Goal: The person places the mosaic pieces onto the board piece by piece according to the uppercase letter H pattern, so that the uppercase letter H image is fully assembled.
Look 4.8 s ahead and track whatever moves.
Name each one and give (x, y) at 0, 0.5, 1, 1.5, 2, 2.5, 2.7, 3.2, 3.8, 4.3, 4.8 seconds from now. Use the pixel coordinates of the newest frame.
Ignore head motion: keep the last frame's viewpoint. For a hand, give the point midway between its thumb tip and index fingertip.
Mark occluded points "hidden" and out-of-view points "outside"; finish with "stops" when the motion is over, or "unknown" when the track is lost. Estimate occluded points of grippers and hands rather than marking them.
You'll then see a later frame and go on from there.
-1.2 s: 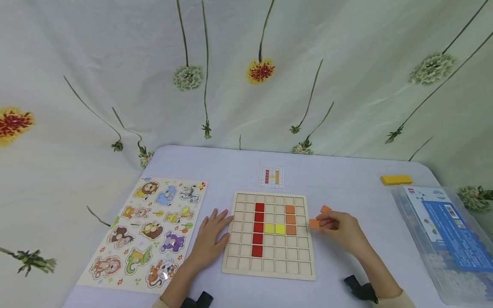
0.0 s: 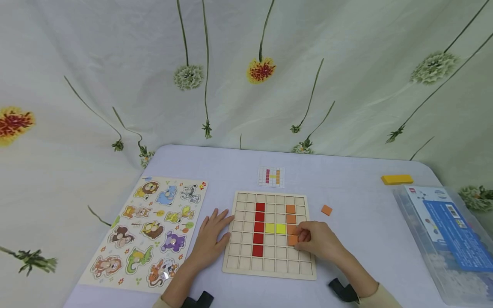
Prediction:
orange square mosaic tile: (327, 210) (327, 210) (327, 210) (327, 210) (327, 210) (327, 209) (330, 208) (334, 208) (316, 229) (297, 248) hidden
right hand: (286, 243) (298, 216) (324, 196) (322, 205) (319, 209) (320, 210) (322, 208) (326, 209) (308, 230) (288, 250) unknown

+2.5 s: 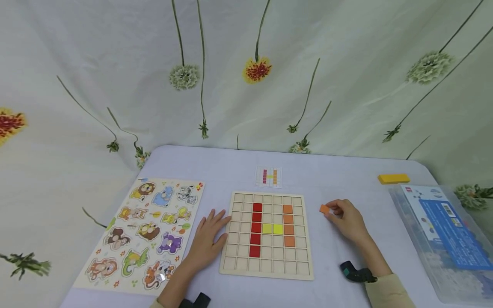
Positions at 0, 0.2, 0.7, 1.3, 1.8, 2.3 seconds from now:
orange square mosaic tile: (324, 209) (327, 208) (331, 208) (313, 230) (294, 249) hidden
right hand: (317, 210) (320, 208) (323, 209) (305, 230) (286, 250) unknown

